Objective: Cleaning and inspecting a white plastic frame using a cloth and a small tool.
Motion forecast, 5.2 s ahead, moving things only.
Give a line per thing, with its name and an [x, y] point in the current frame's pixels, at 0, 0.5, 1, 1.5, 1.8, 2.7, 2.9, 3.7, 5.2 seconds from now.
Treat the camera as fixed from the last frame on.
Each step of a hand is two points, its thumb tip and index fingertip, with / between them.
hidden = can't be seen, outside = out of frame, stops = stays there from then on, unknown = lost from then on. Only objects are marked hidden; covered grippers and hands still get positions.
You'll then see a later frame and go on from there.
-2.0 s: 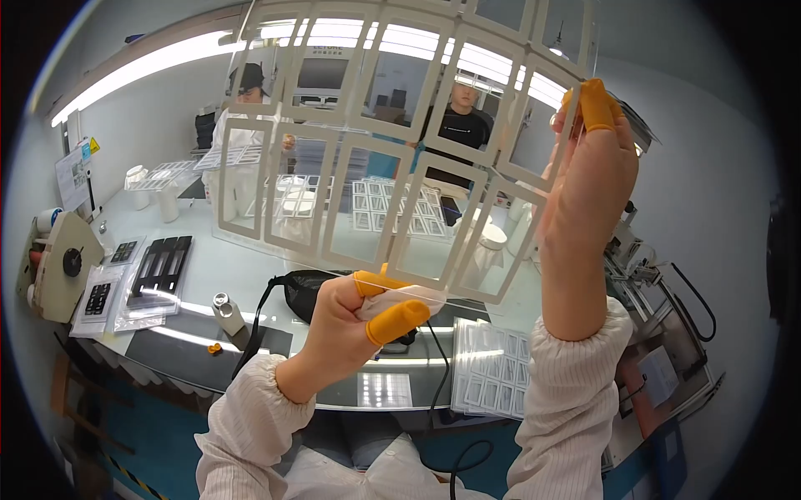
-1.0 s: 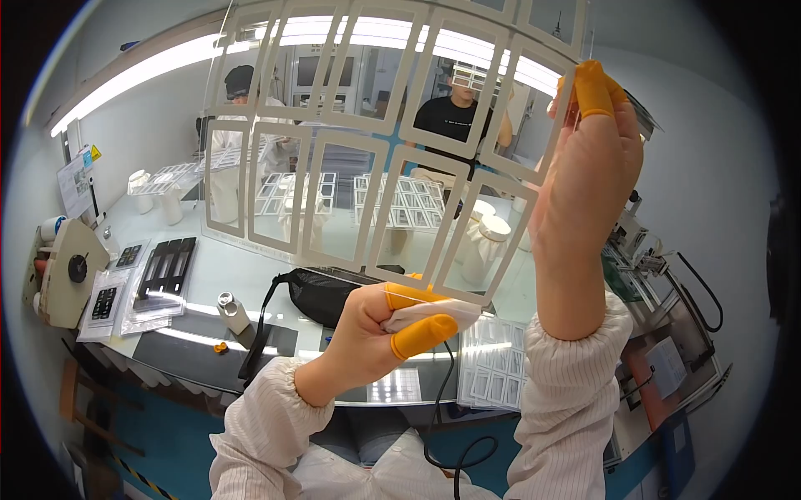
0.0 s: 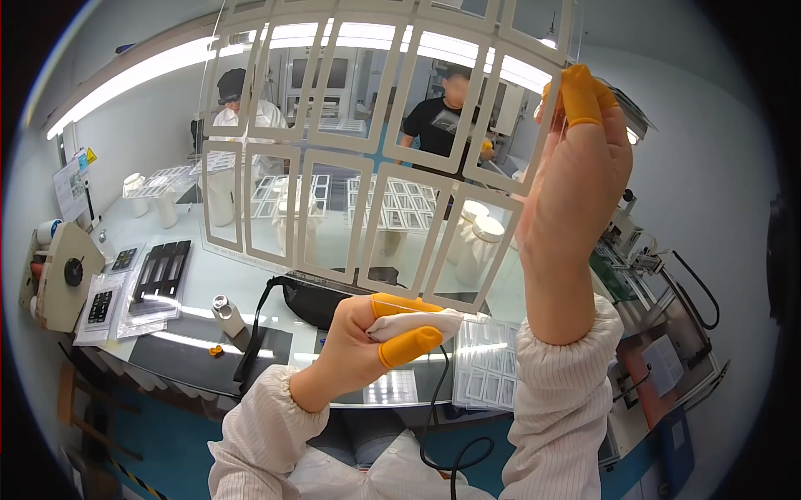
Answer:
clear sheet with white frames: [373, 144] [381, 134] [400, 146] [394, 169] [404, 165] [449, 146] [459, 157] [469, 222] [453, 272]
white cleaning cloth: [419, 325] [426, 331] [382, 319] [414, 304] [402, 340] [332, 319] [310, 310] [305, 323] [314, 325]
left hand: [432, 346]/[434, 317] [416, 334]/[440, 308] [376, 306]/[397, 284] [396, 298]/[420, 273] [388, 322]/[407, 310] [317, 301]/[340, 283] [285, 296]/[313, 274] [306, 325]/[309, 299] [311, 316]/[315, 303]
right hand: [573, 109]/[566, 80] [586, 106]/[579, 82] [595, 121]/[585, 99] [578, 124]/[569, 103] [581, 123]/[570, 103] [601, 146]/[585, 144] [603, 160]/[588, 154] [606, 224]/[598, 203] [581, 294]/[585, 274]

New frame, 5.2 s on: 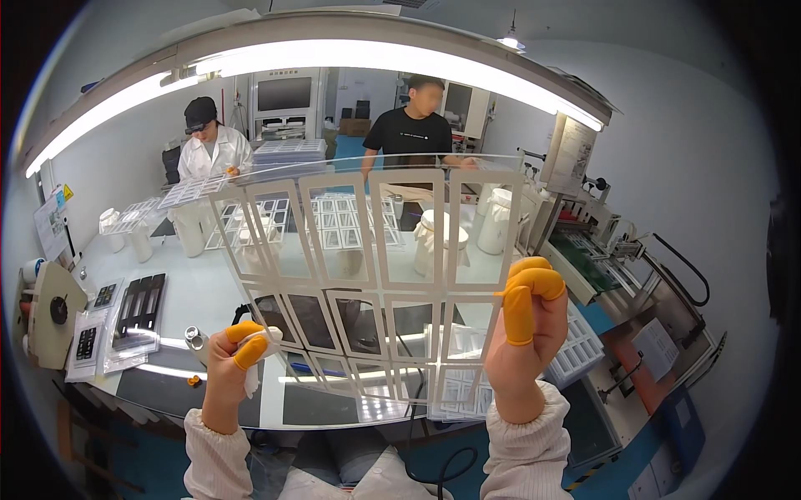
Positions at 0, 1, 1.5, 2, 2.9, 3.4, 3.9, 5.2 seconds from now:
clear sheet with white frames: [369, 294] [305, 358] [324, 250] [347, 227] [349, 216] [345, 223] [328, 230] [382, 222]
white cleaning cloth: [260, 352] [319, 217] [312, 319] [353, 392] [400, 293] [426, 317] [402, 257] [349, 348]
left hand: [255, 344]/[261, 331] [242, 214]/[294, 201] [288, 318]/[309, 315] [358, 405]/[349, 389] [388, 349]/[387, 305] [403, 365]/[420, 319] [372, 317]/[377, 278] [364, 349]/[340, 353]
right hand: [520, 305]/[525, 280] [440, 330]/[442, 306] [514, 235]/[516, 210] [508, 228]/[522, 201] [490, 224]/[496, 202] [483, 238]/[499, 209] [475, 235]/[486, 214] [485, 230]/[496, 216]

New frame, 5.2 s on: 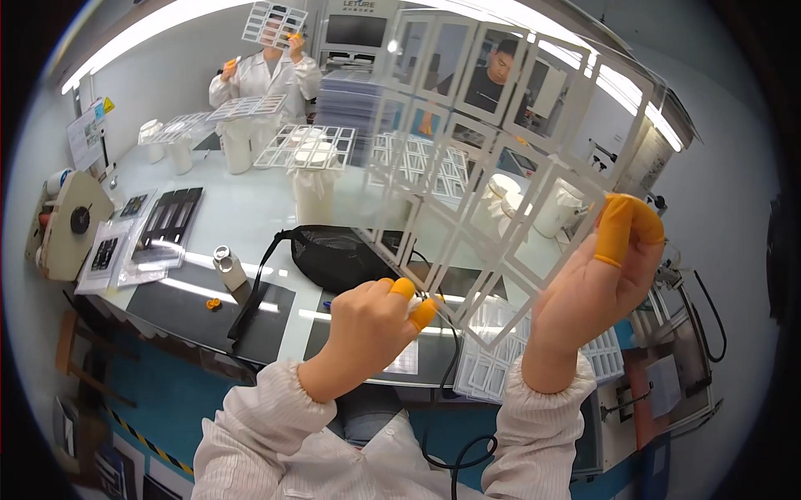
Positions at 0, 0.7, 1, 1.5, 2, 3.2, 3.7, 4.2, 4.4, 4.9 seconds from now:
clear sheet with white frames: [488, 175] [425, 158] [474, 183] [475, 165] [425, 163] [421, 168] stops
white cleaning cloth: [414, 306] [414, 241] [446, 275] [453, 250] [415, 196] [404, 215] [405, 227] [251, 224] [231, 250] [226, 259]
clear sheet with white frames: [492, 356] [492, 356] [492, 356] [492, 356] [492, 356] [502, 363] [583, 318] [428, 317] [374, 321] [342, 365]
left hand: [430, 311]/[403, 309] [421, 219]/[428, 229] [455, 257]/[460, 262] [463, 226]/[464, 238] [425, 172]/[427, 184] [420, 190]/[415, 209] [418, 202]/[417, 221] [257, 227]/[253, 221] [236, 251]/[232, 242] [357, 257]/[348, 244]
right hand: [621, 221]/[631, 209] [537, 330]/[540, 324] [533, 361]/[535, 356] [522, 369]/[525, 363] [506, 377]/[506, 371] [536, 376]/[558, 376] [609, 341]/[610, 339] [503, 302]/[499, 287] [440, 301]/[434, 285] [386, 352]/[378, 330]

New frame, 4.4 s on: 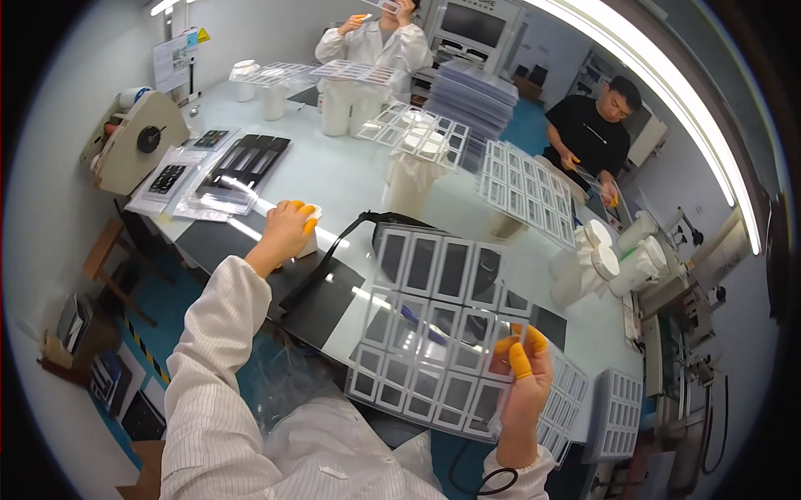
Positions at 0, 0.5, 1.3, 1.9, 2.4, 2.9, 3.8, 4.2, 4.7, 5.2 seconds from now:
clear sheet with white frames: [438, 335] [391, 367] [385, 382] [360, 370] [352, 372] [459, 267] [472, 286] [477, 265] [489, 294] [443, 346]
clear protective film: hidden hidden [423, 332] [380, 366] [316, 414] [245, 403] hidden hidden hidden hidden
left hand: [316, 219]/[315, 208] [463, 282]/[457, 264] [428, 306]/[433, 290] [377, 387]/[370, 378] [311, 450]/[300, 453] [234, 419]/[237, 413] [334, 285]/[357, 279] [398, 366]/[393, 345] [453, 360]/[439, 320] [455, 264]/[493, 251]
right hand: [523, 349]/[522, 331] [454, 386]/[453, 360] [444, 397]/[442, 377] [424, 386]/[420, 374] [426, 341]/[420, 340] [584, 282]/[576, 272] [614, 287]/[602, 272] [479, 281]/[523, 273] [542, 321]/[559, 331] [515, 352]/[533, 356]

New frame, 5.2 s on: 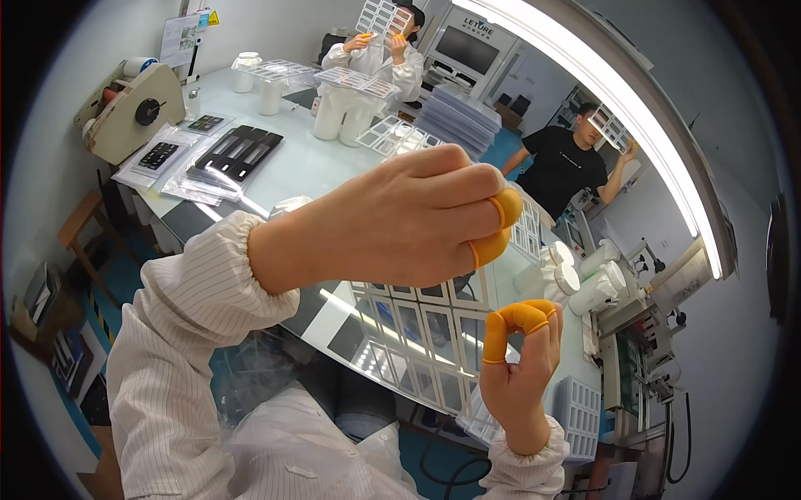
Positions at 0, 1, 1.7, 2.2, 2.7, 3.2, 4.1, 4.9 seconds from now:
clear sheet with white frames: [425, 325] [457, 286] [601, 204] [626, 156] [571, 165] [518, 168] [527, 190] [605, 159]
clear protective film: [451, 294] [484, 276] [263, 369] [257, 370] [252, 372] hidden hidden hidden
left hand: [453, 242]/[485, 230] [477, 303]/[480, 279] [247, 358]/[240, 380] [261, 369]/[250, 377] [243, 414]/[240, 414] [308, 208]/[306, 201] [296, 168]/[306, 170] [282, 219]/[288, 214]
right hand: [492, 321]/[509, 322] [537, 303]/[544, 303] [712, 251]/[708, 238] [749, 237]/[747, 220] [708, 218]/[713, 192] [650, 222]/[655, 191] [645, 226]/[641, 215] [715, 224]/[719, 199]

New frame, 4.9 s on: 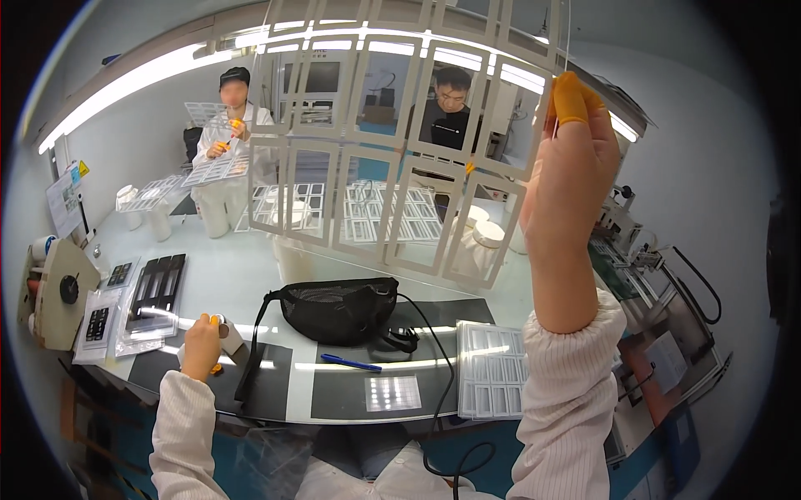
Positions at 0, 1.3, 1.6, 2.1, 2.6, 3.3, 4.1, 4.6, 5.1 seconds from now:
white cleaning cloth: [220, 327] [448, 337] [432, 382] [449, 281] [438, 371] [463, 332] [471, 345] [472, 359] [413, 398]
clear sheet with white frames: [400, 137] [325, 158] [332, 157] [339, 166] [357, 143] [370, 145] [380, 150] [387, 169] [409, 164]
left hand: [213, 332]/[215, 325] [401, 325]/[440, 292] [397, 372]/[424, 349] [412, 282]/[440, 245] [414, 350]/[441, 331] [437, 314]/[465, 286] [434, 401]/[453, 371] [444, 390]/[448, 379] [419, 403]/[432, 367]
right hand: [563, 112]/[554, 84] [579, 112]/[568, 67] [581, 112]/[570, 68] [571, 105]/[561, 62] [594, 92]/[586, 60] [594, 105]/[584, 75] [609, 113]/[600, 86] [601, 126]/[596, 95] [608, 139]/[602, 118]

